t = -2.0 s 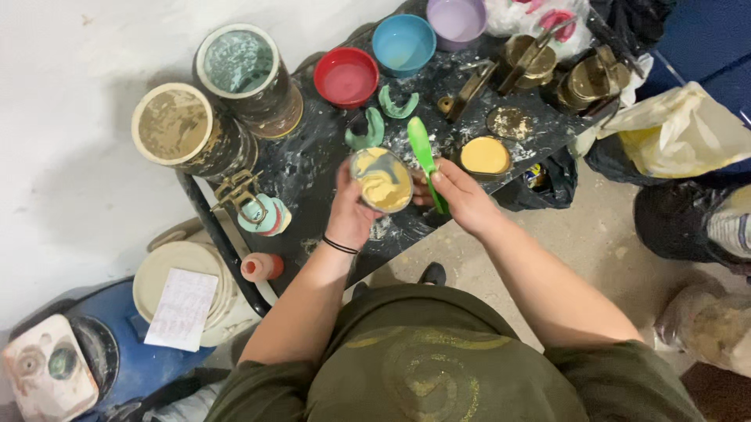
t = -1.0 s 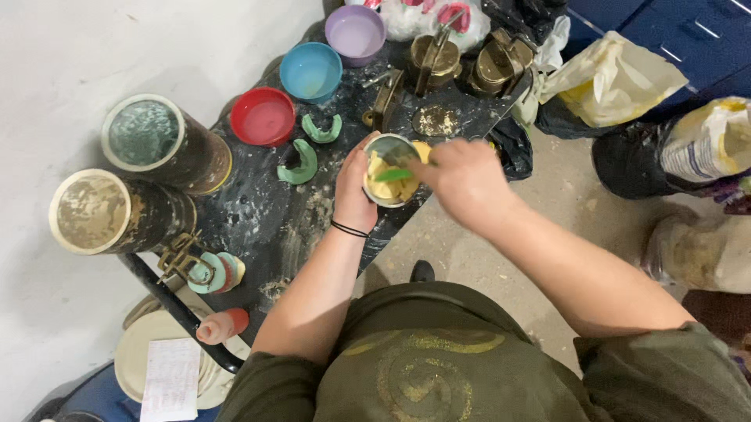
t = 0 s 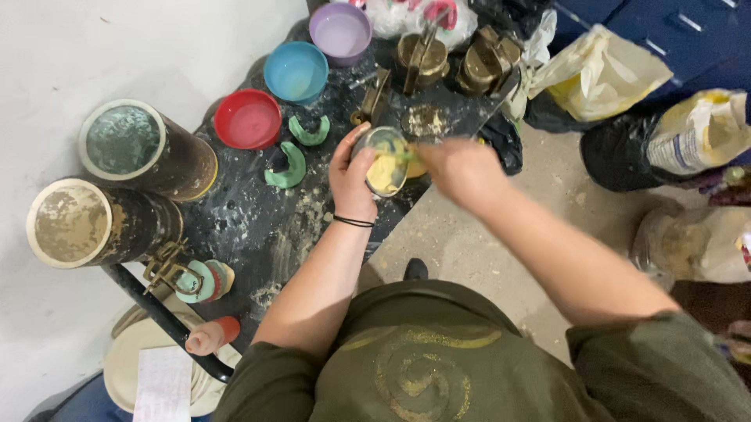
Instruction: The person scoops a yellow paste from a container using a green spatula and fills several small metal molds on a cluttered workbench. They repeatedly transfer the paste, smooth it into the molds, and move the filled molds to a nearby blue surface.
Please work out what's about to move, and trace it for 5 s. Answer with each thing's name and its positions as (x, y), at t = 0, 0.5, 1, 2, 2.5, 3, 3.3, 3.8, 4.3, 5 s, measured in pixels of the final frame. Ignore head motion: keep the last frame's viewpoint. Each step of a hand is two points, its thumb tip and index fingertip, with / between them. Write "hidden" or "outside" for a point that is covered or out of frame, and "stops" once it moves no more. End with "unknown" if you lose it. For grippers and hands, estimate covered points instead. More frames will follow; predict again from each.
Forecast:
clear mixing cup with yellow paste: (381, 161) (378, 158) (322, 198) (335, 214) (352, 196) (358, 178) (338, 194) (338, 213) (346, 212) (355, 208)
green spatula: (405, 155) (399, 187) (429, 157) (423, 163) (424, 172) (388, 207) (432, 165) (421, 169) (435, 162) (460, 170)
left hand: (376, 150)/(365, 130) (331, 151)/(352, 134) (279, 194)/(298, 177) (294, 211)/(309, 201) (320, 182)/(334, 170) (319, 174)/(334, 159) (298, 190)/(321, 176) (300, 207)/(315, 199) (306, 205)/(321, 196) (316, 199)/(334, 192)
right hand: (428, 158)/(418, 151) (412, 195)/(406, 194) (446, 163)/(437, 153) (439, 165)/(424, 161) (426, 182)/(423, 168) (403, 214)/(398, 209) (447, 172)/(442, 166) (438, 172)/(424, 169) (451, 166)/(436, 161) (479, 174)/(466, 170)

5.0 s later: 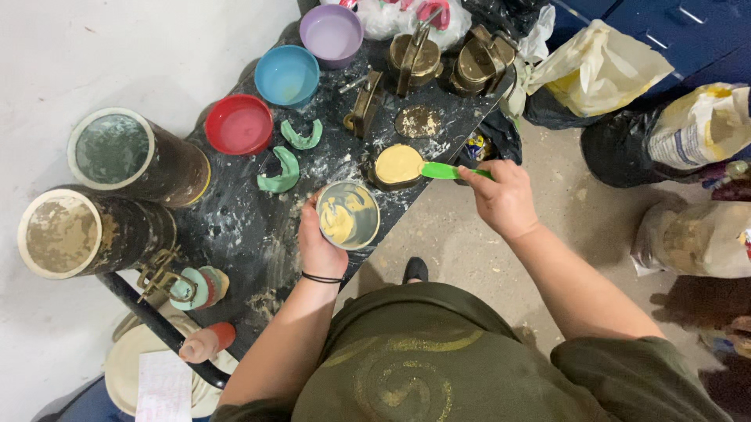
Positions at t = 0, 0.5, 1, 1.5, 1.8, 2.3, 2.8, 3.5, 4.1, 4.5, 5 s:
clear mixing cup with yellow paste: (347, 215) (332, 213) (289, 242) (303, 196) (308, 192) stops
green spatula: (455, 172) (392, 206) (377, 228) (299, 187) (282, 197) stops
brass mold lid: (418, 122) (418, 122) (418, 122) (418, 122) (418, 122) (419, 128) (450, 107) (412, 210) (409, 160) stops
left hand: (308, 205)/(327, 198) (291, 200)/(321, 193) (257, 238)/(269, 220) (298, 219)/(288, 214) (323, 245)/(331, 250) (375, 238)/(377, 242) (404, 239)/(403, 235) (419, 233)/(407, 182) (401, 180)/(409, 137) (399, 186)/(406, 142) (411, 174)/(378, 130)
right hand: (474, 177)/(461, 173) (420, 209)/(399, 204) (384, 229)/(389, 242) (315, 192)/(315, 178) (413, 119)/(420, 115) (417, 151)/(426, 117) (437, 120)/(448, 90) (419, 232)/(422, 187) (460, 209)/(463, 189) (463, 210)/(463, 190) (422, 154)/(430, 148)

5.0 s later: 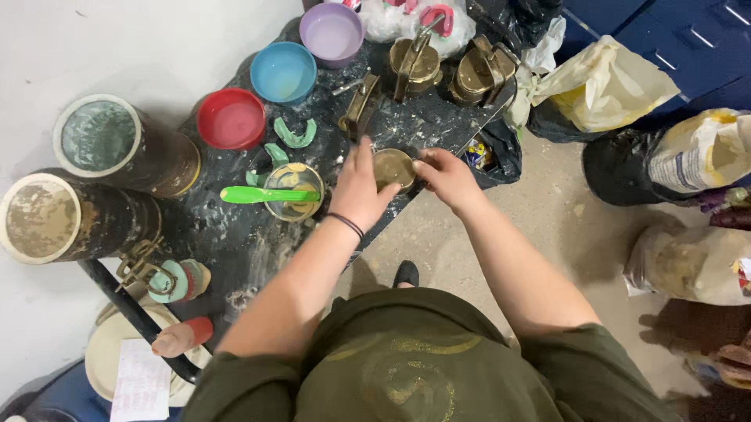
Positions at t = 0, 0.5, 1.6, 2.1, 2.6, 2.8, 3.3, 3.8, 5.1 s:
green spatula: (270, 195) (270, 195) (270, 195) (284, 194) (290, 183) (284, 187) (285, 189) (288, 187) hidden
left hand: (396, 184)/(366, 137) (374, 165)/(352, 152) (306, 187)/(283, 152) (281, 210)/(281, 183) (294, 192)/(290, 178) (291, 206)/(283, 161) (308, 222)/(285, 150) (318, 210)/(289, 149) (354, 219)/(371, 196)
right hand: (411, 163)/(421, 157) (397, 169)/(408, 163) (383, 170)/(358, 171) (348, 206)/(313, 194) (365, 203)/(343, 179) (362, 214)/(333, 194) (346, 220)/(313, 207) (346, 239)/(313, 205) (470, 256)/(465, 214)

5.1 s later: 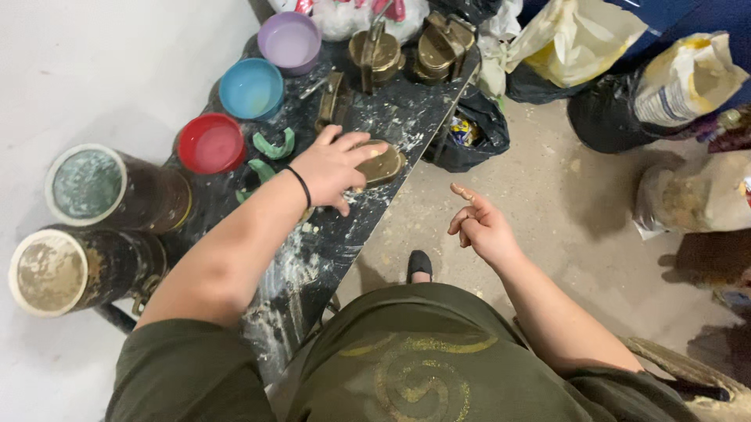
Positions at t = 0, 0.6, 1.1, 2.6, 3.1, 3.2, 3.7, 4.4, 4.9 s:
left hand: (346, 214)/(359, 188) (303, 226)/(293, 209) (300, 222)/(296, 216) (357, 165)/(331, 156) (360, 168)/(321, 161) (370, 187)/(320, 167) (307, 210)/(268, 158) (316, 222)/(269, 162) (321, 219)/(274, 161)
right hand: (468, 227)/(454, 187) (437, 214)/(414, 177) (428, 215)/(403, 176) (375, 158)/(386, 145) (372, 158)/(377, 143) (367, 158)/(363, 145) (379, 181)/(370, 195) (335, 218)/(305, 216) (351, 238)/(317, 217)

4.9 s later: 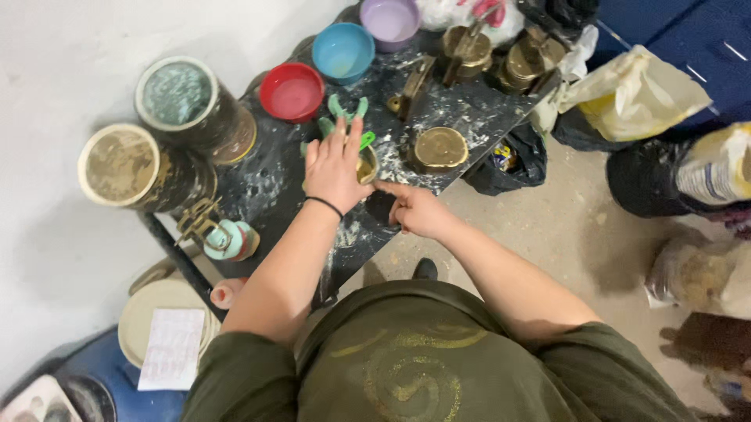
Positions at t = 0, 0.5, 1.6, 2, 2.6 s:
left hand: (379, 187)/(356, 118) (462, 152)/(431, 132) (397, 177)/(404, 150) (354, 194)/(353, 176) (365, 194)/(350, 189)
right hand: (402, 213)/(375, 184) (484, 214)/(478, 179) (481, 213)/(476, 175) (454, 207)/(445, 168) (416, 210)/(400, 178)

